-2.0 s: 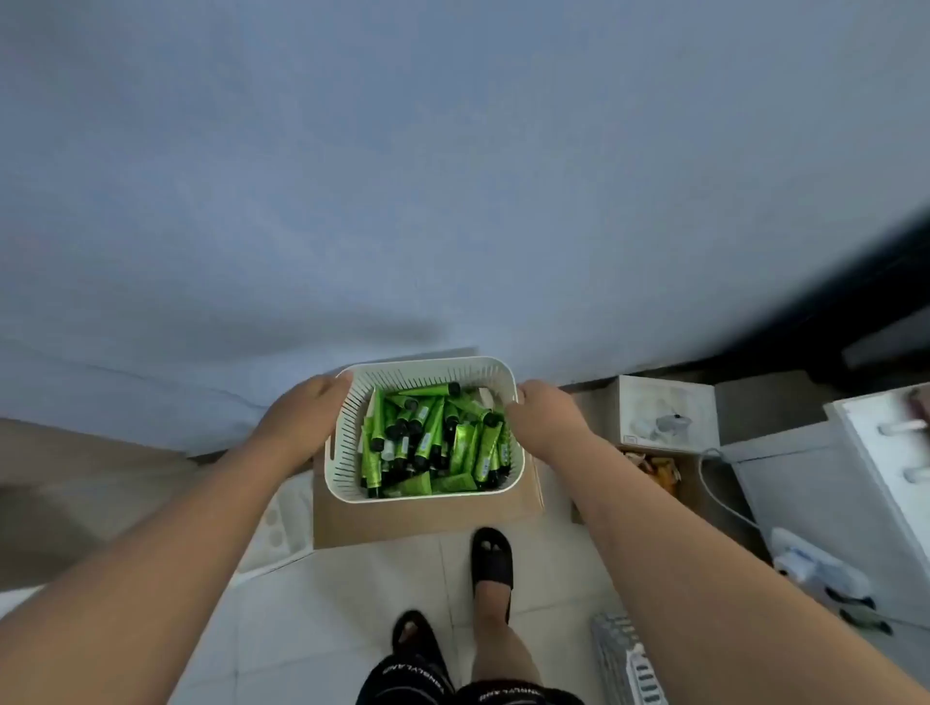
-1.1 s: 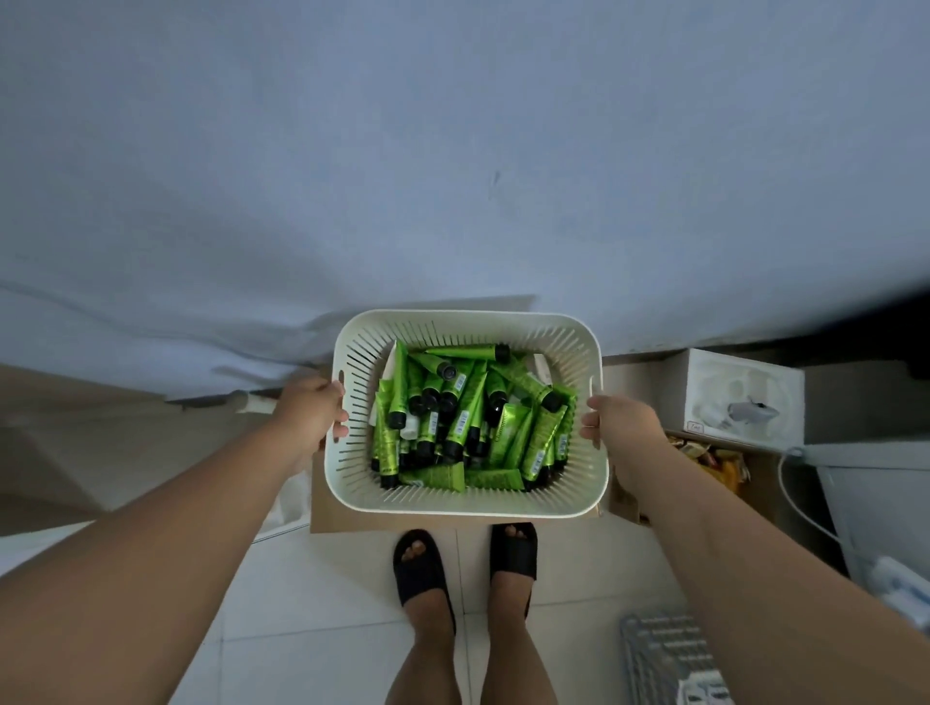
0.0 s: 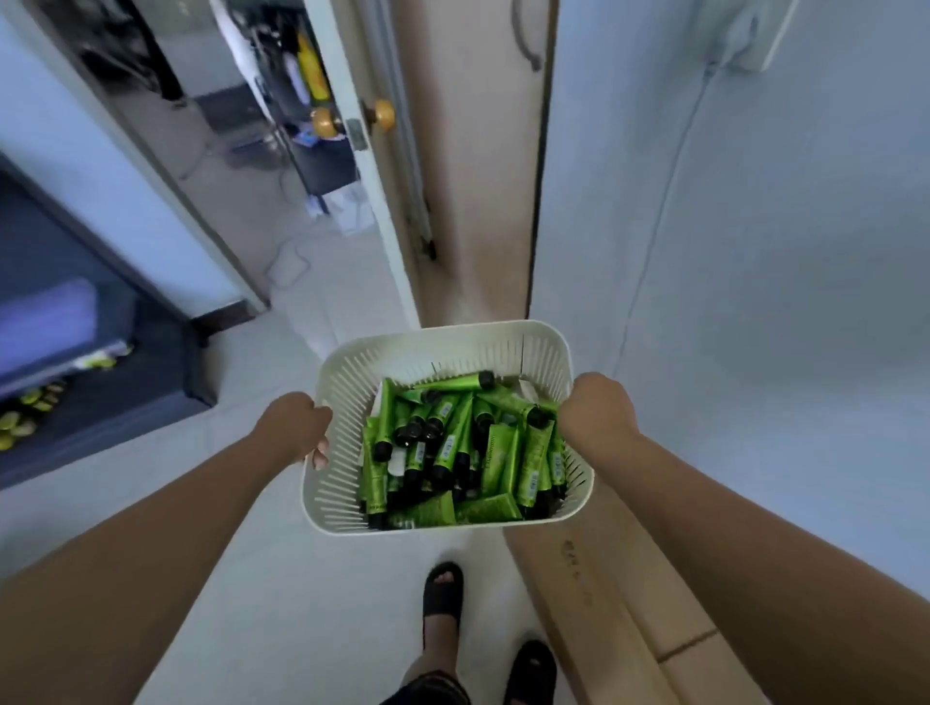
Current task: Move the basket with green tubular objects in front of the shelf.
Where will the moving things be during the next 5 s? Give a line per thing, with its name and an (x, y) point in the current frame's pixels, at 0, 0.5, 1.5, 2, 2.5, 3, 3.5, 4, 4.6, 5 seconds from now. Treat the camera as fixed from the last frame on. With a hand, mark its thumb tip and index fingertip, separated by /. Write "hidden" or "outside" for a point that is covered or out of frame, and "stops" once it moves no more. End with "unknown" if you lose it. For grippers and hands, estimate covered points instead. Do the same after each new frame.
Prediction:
white slotted basket of green tubes: (448, 430) (157, 509) outside outside outside outside outside outside outside outside
left hand: (318, 419)/(318, 441) outside outside outside outside outside outside outside outside outside
right hand: (584, 415)/(579, 414) (243, 419)/(225, 421) outside outside outside outside outside outside outside outside

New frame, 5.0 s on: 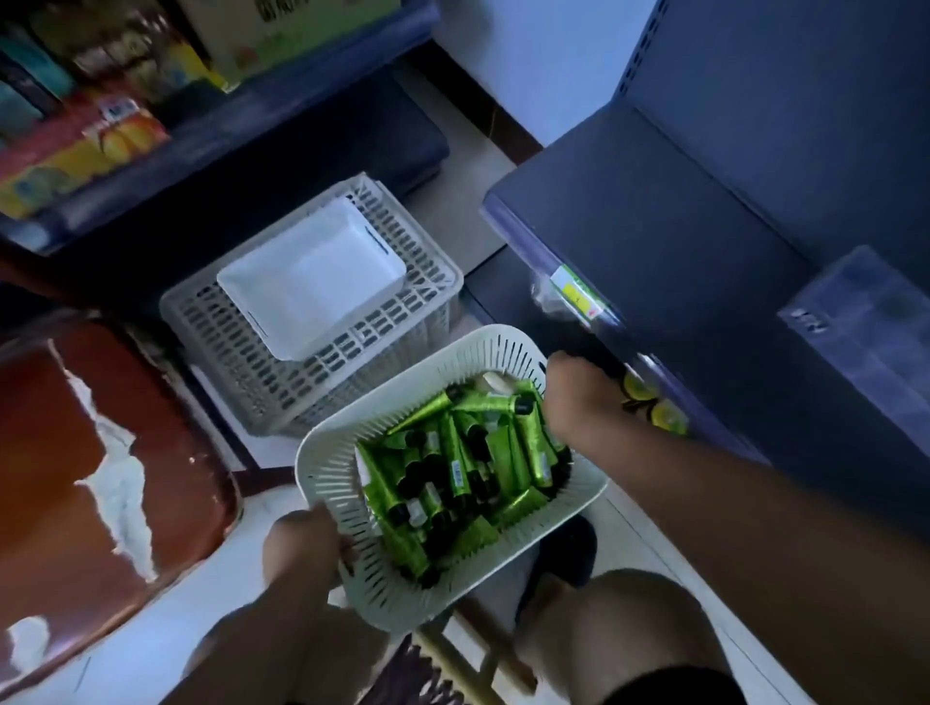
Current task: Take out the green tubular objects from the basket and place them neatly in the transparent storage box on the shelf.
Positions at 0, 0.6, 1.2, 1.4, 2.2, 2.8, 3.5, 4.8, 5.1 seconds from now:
white slotted basket of green tubes: (448, 474) (441, 414) stops
green tube with black cap: hidden hidden hidden hidden (400, 391) (412, 371) (529, 375) outside outside
green tube with black cap: (494, 403) (494, 403) (494, 403) (494, 403) (458, 390) (446, 430) (603, 470) outside outside
left hand: (330, 514)/(349, 542) (367, 456)/(368, 454) (412, 399)/(397, 377) (419, 394)/(403, 374) (392, 391)/(393, 395) (403, 377)/(399, 370) (532, 421)/(521, 397) outside outside
right hand: (570, 386)/(561, 377) (504, 369)/(506, 359) (472, 364)/(471, 363) (466, 379)/(465, 378) (470, 378)/(471, 371) (440, 381)/(441, 385) (555, 387)/(549, 369) outside outside

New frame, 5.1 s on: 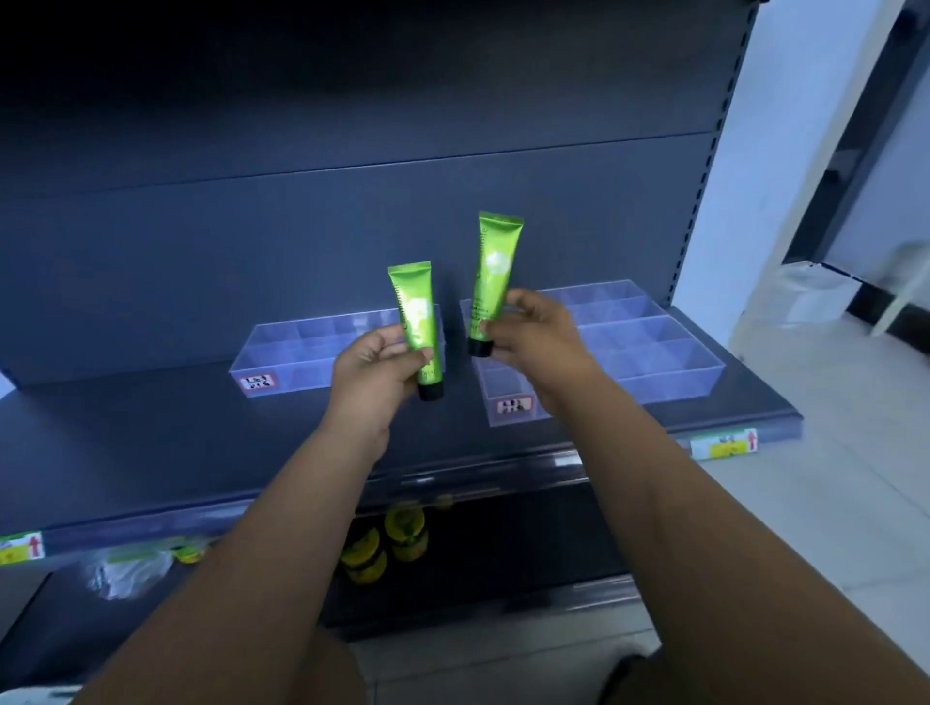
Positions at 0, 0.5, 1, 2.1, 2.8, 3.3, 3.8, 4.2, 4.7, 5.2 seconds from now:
green tube with black cap: (418, 327) (484, 301) (457, 255) (476, 288) (472, 288) (474, 287) (478, 286) (478, 286) (479, 284) (473, 268)
green tube with black cap: (493, 281) (567, 305) (544, 250) (509, 248) (502, 255) (497, 257) (501, 256) (506, 256) (514, 254) (513, 264)
left hand: (428, 358)/(421, 338) (500, 332)/(487, 316) (470, 276)/(455, 265) (476, 303)/(467, 293) (470, 297)/(460, 293) (472, 297)/(463, 289) (473, 291)/(466, 285) (473, 293)/(468, 287) (463, 257)/(458, 259) (502, 274)/(496, 274)
right hand: (475, 335)/(481, 316) (566, 352)/(561, 330) (539, 287)/(539, 283) (512, 274)/(508, 263) (506, 281)/(501, 274) (503, 284)/(497, 275) (507, 281)/(502, 274) (512, 283)/(509, 276) stops

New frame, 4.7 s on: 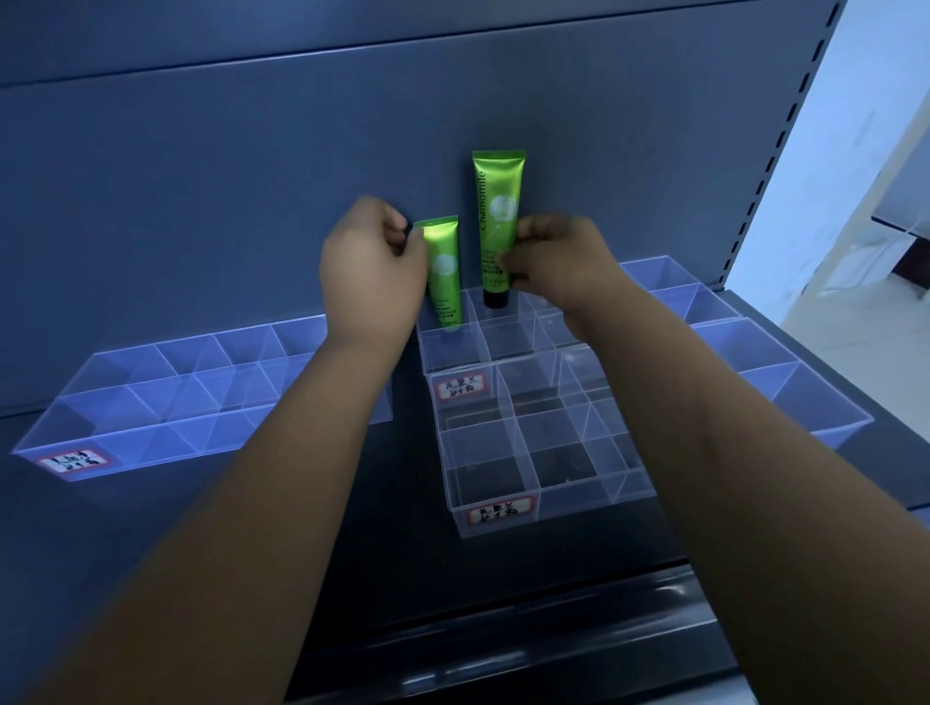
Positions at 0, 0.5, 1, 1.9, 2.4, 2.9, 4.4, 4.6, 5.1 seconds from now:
green tube with black cap: (443, 275) (433, 254) stops
green tube with black cap: (497, 225) (492, 242) (496, 266) (498, 260) (511, 260) stops
left hand: (411, 234)/(402, 235) (479, 258)/(469, 258) (488, 273)/(480, 291) (483, 277)/(471, 300) (267, 394)/(186, 319) unknown
right hand: (506, 266)/(501, 256) (506, 275)/(497, 255) (516, 278)/(514, 277) (505, 264)/(539, 288) (336, 347)/(410, 258) unknown

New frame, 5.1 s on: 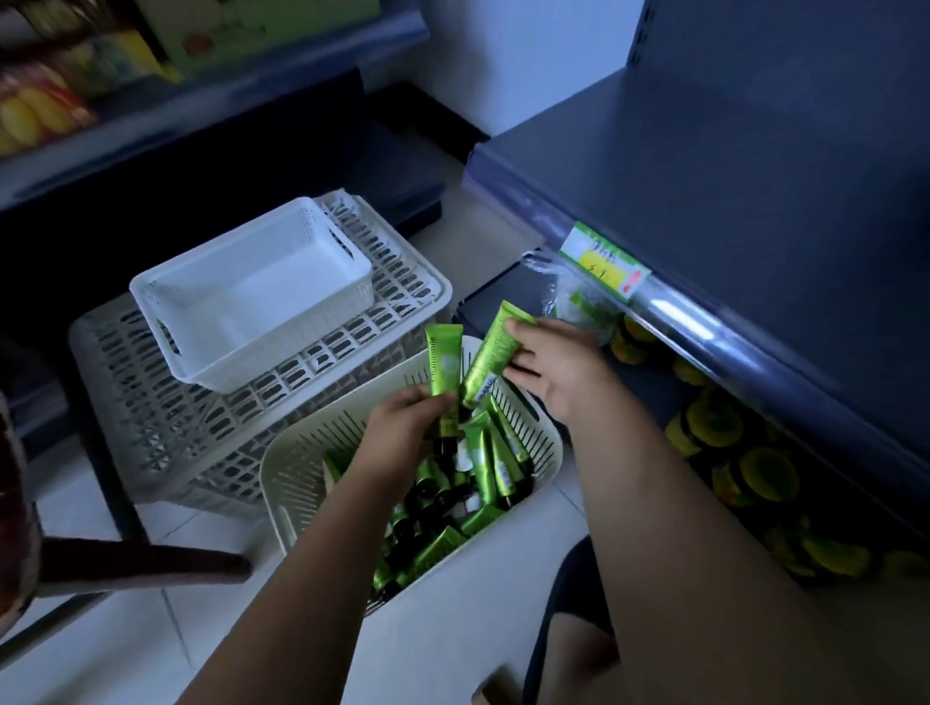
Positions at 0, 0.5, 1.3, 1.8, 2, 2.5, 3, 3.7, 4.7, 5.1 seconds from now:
green tube with black cap: (445, 381) (618, 274) hidden hidden hidden hidden hidden outside outside outside
green tube with black cap: (494, 356) (833, 252) hidden hidden hidden hidden hidden hidden hidden hidden
left hand: (453, 400)/(453, 410) (642, 305)/(635, 323) unknown
right hand: (502, 327)/(512, 323) (709, 291)/(704, 296) unknown

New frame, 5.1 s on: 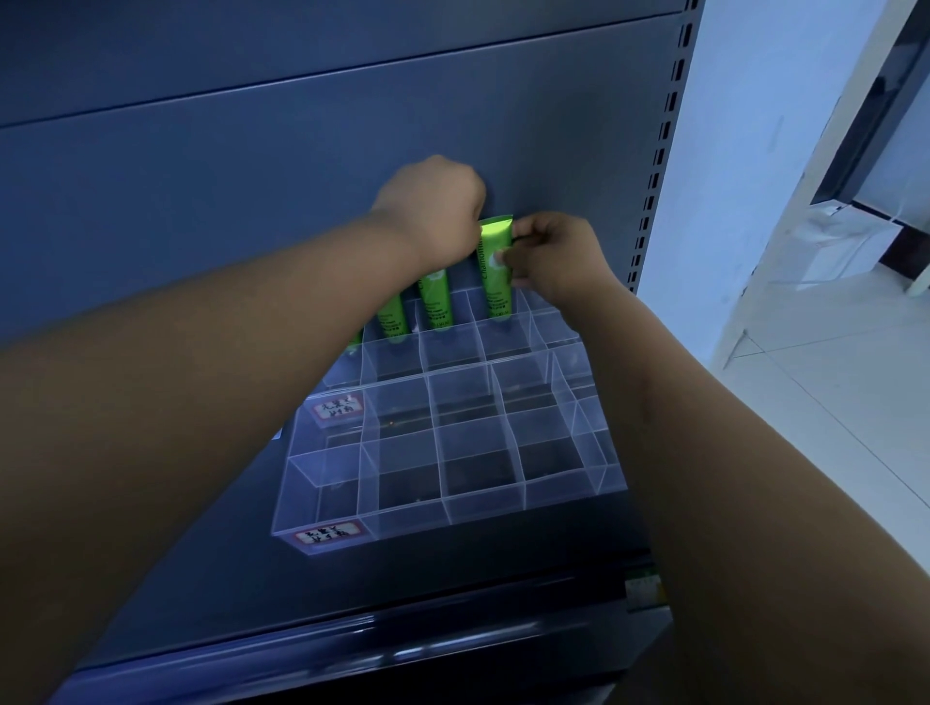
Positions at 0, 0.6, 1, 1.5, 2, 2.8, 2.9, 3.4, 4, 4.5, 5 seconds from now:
green tube with black cap: (496, 267) (499, 267) (478, 218) hidden hidden hidden hidden hidden hidden hidden hidden
left hand: (454, 221)/(456, 228) (474, 210)/(452, 207) (299, 279)/(249, 210) outside unknown
right hand: (499, 262)/(506, 248) (511, 252)/(530, 258) (358, 280)/(413, 209) outside unknown

